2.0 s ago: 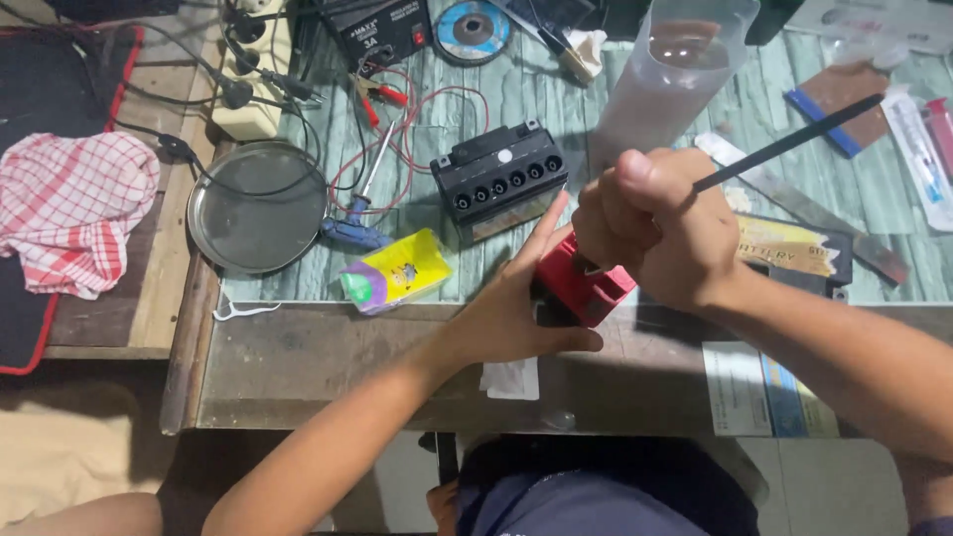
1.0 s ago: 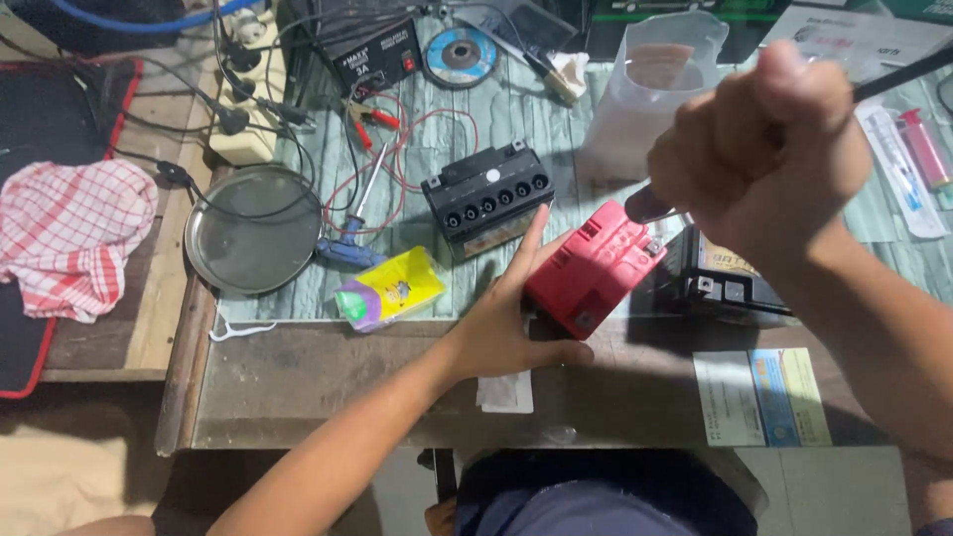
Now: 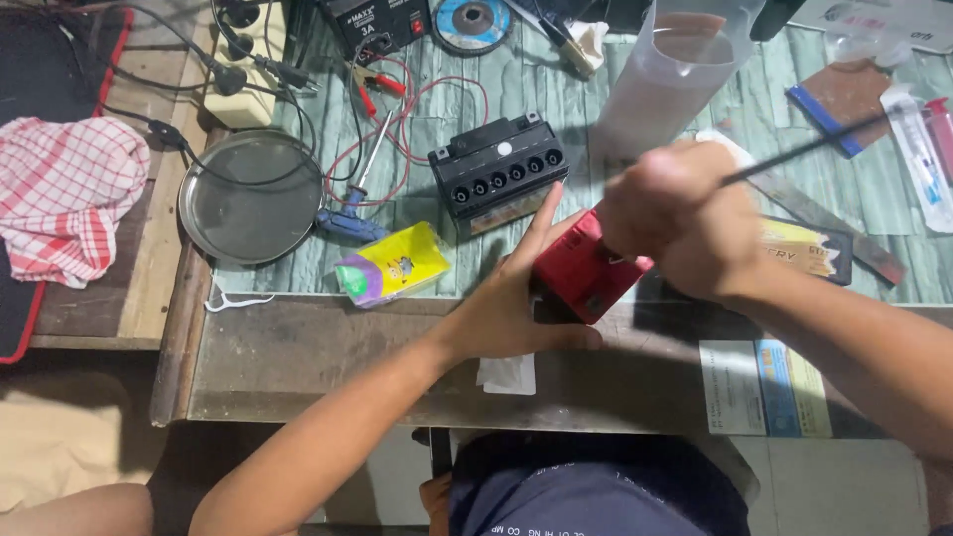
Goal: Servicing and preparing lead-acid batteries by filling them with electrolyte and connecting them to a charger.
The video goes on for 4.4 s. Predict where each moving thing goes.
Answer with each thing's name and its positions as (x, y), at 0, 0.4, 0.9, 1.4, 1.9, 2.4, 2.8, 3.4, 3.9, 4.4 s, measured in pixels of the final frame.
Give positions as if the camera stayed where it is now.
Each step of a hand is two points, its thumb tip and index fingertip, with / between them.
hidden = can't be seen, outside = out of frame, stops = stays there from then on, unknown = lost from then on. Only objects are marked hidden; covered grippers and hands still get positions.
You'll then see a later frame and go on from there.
red-topped battery: (588, 271) (584, 274) (582, 271) (599, 256) (615, 250) stops
soldering iron with wooden handle: (722, 183) (705, 204) (716, 243) (792, 156) (904, 121) (812, 125) (812, 203) (739, 223) (695, 222) (789, 152)
left hand: (597, 347)/(550, 185) (598, 345)/(559, 182) (594, 347)/(550, 185) (597, 342)/(551, 187) (606, 352)/(609, 248) (596, 346)/(594, 245) (533, 344)/(470, 202) (516, 325)/(463, 197) (534, 328)/(497, 208) (591, 354)/(579, 229)
right hand: (686, 169)/(732, 223) (639, 200)/(676, 269) (622, 215)/(668, 284) (709, 130)/(734, 215) (824, 78)/(828, 173) (722, 115)/(740, 201) (715, 192)/(734, 258) (691, 199)/(695, 280) (616, 206)/(656, 274) (690, 144)/(710, 220)

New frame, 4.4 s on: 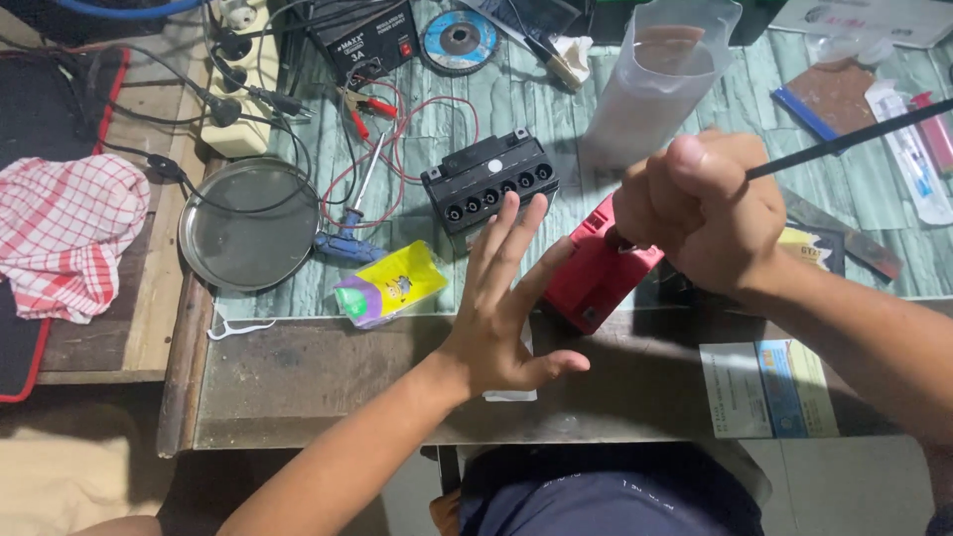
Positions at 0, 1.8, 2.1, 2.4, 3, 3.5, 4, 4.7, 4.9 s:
red-topped battery: (599, 270) (599, 270) (599, 270) (599, 270) (599, 270) (570, 275) (445, 175) (453, 152) (445, 153)
black battery with six open cells: (490, 188) (508, 177) (525, 160) (429, 261) (390, 373) (377, 378) stops
soldering iron with wooden handle: (748, 176) (851, 165) (826, 145) (784, 164) stops
left hand: (582, 368)/(564, 247) (529, 221)/(491, 119) (538, 208)/(485, 150) (481, 296)/(363, 246) (433, 395)/(343, 372) (289, 147)/(261, 122) (375, 172)/(372, 154) (458, 211)/(416, 114) (454, 213)/(412, 112)
right hand: (664, 162)/(690, 234) (818, 173)/(821, 150) (804, 176)/(803, 156) (792, 177)/(786, 164) (733, 245)/(728, 210) (601, 287)/(531, 236) (479, 208)/(428, 141) (536, 40)/(538, 21) (527, 61)/(526, 65)

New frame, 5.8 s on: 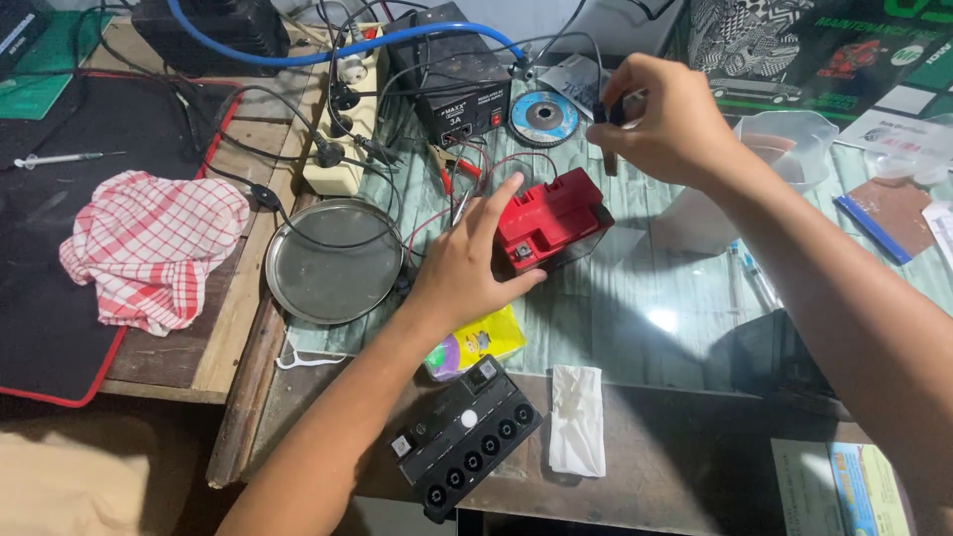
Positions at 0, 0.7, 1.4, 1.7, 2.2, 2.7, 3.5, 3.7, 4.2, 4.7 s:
black alligator clip: (610, 134) (526, 223) (510, 236) (526, 214) stops
red alligator clip: (451, 167) (451, 167) (451, 167) (451, 167) (441, 160) (490, 153) (623, 165) (625, 172) (620, 163) (616, 190)
left hand: (541, 276)/(518, 180) (435, 251)/(428, 188) (421, 234)/(415, 171) (383, 233)/(378, 173) (396, 234)/(399, 188) (387, 228)/(392, 188) (392, 222)/(404, 193) (393, 223)/(407, 195) (437, 239)/(444, 222) (451, 251)/(453, 244)
right hand: (593, 133)/(613, 109) (520, 221)/(571, 207) (516, 198)/(565, 155) (503, 99)/(514, 129) (435, 192)/(476, 161) (477, 154)/(484, 145) (637, 165)/(649, 158) (646, 170)/(603, 109) (602, 168)/(617, 131) (604, 186)/(632, 172)

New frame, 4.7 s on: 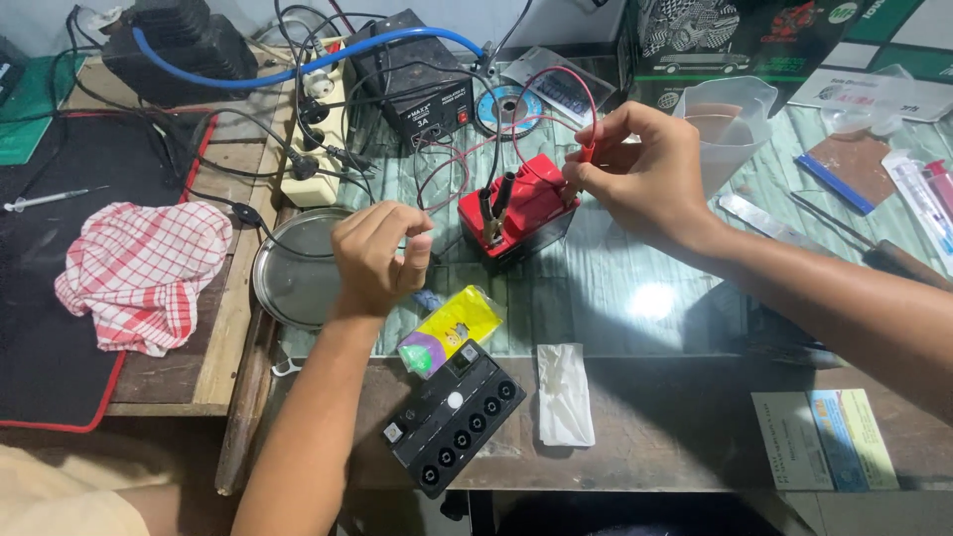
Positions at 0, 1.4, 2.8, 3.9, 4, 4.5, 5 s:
red-topped battery: (518, 210) (494, 172) (489, 151) stops
black battery with six open cells: (453, 417) (453, 417) (469, 419) (553, 416) (555, 414) (668, 375) (699, 378)
red alligator clip: (579, 168) (541, 101) stops
folded white tissue: (563, 395) (563, 395) (563, 395) outside outside (725, 113) (725, 113)
left hand: (423, 240)/(429, 236) (498, 213)/(450, 165) (504, 450)/(422, 396) (533, 453)/(502, 331) (512, 450)/(508, 337) (677, 424)/(589, 336) (696, 447)/(609, 312)
right hand: (565, 165)/(588, 149) (870, 236)/(881, 210) (836, 384)/(814, 346) outside outside (871, 270)/(875, 257) (853, 282)/(833, 257)

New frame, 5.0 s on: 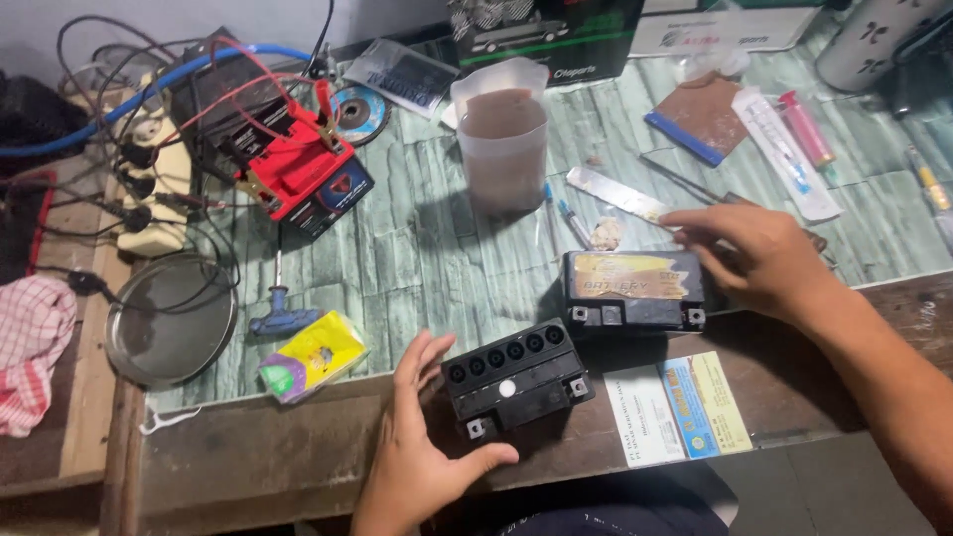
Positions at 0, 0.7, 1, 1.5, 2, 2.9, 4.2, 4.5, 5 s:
black battery with six open cells: (515, 383) (527, 410) stops
translucent plastic jug: (502, 138) (502, 138) (502, 138) (502, 138) (502, 138) (509, 199) (515, 216) stops
syringe with blue needle hub: (573, 223) (573, 223) (573, 223) (573, 223) (606, 214) (658, 78) (530, 111) (519, 119) (526, 134)
left hand: (513, 454)/(424, 331) (524, 438)/(483, 380) (520, 441)/(475, 363) (480, 527)/(467, 342) (491, 215)/(422, 151) (524, 256)/(487, 198) (539, 72)/(531, 75) (516, 45)/(510, 52) (550, 65)/(537, 53)
right hand: (693, 246)/(666, 226) (689, 227)/(677, 216) (676, 242)/(673, 223) (605, 210)/(610, 203) (588, 205)/(592, 193) (656, 94)/(668, 80) (525, 146)/(542, 141) (523, 155)/(545, 143) (534, 128)/(541, 114)

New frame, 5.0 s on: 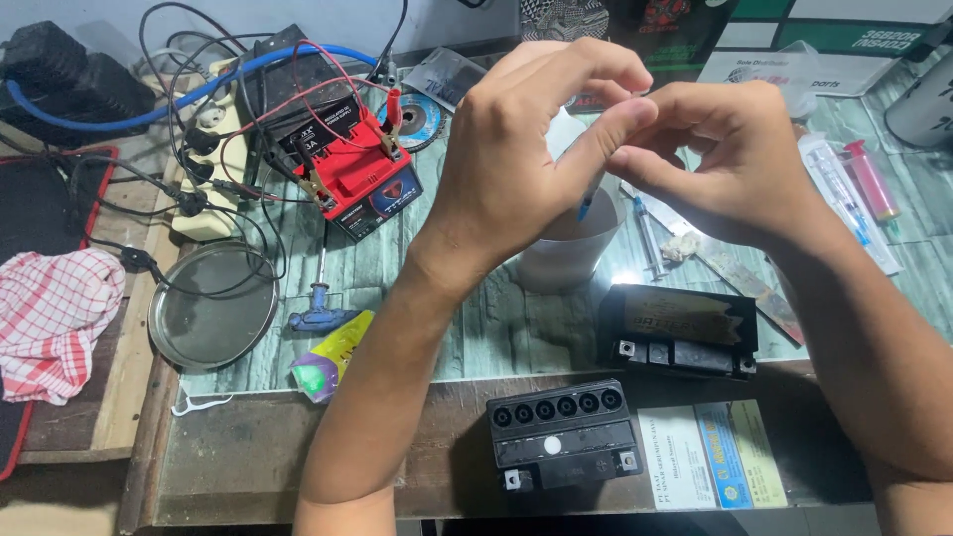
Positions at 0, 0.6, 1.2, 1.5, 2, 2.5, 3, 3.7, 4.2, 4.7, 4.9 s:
syringe with blue needle hub: (603, 167) (604, 156) (633, 103) (644, 108) (650, 116) (642, 123) (648, 119) (639, 120) (652, 121) (643, 119) (642, 130)
left hand: (650, 108)/(636, 94) (647, 126)/(633, 93) (628, 157)/(624, 28) (648, 160)/(635, 105) (657, 162)/(633, 126) (647, 154)/(627, 128) (655, 163)/(645, 109) (637, 165)/(628, 145) (626, 176)/(620, 159) (635, 160)/(629, 143) (633, 163)/(626, 146)
right hand: (607, 159)/(614, 146) (608, 137)/(616, 131) (642, 100)/(659, 89) (621, 115)/(676, 40) (647, 97)/(691, 67) (644, 103)/(680, 88) (673, 80)/(663, 60) (660, 64)/(655, 84) (776, 15)/(733, 26) (690, 67)/(656, 78) (693, 79)/(625, 114)

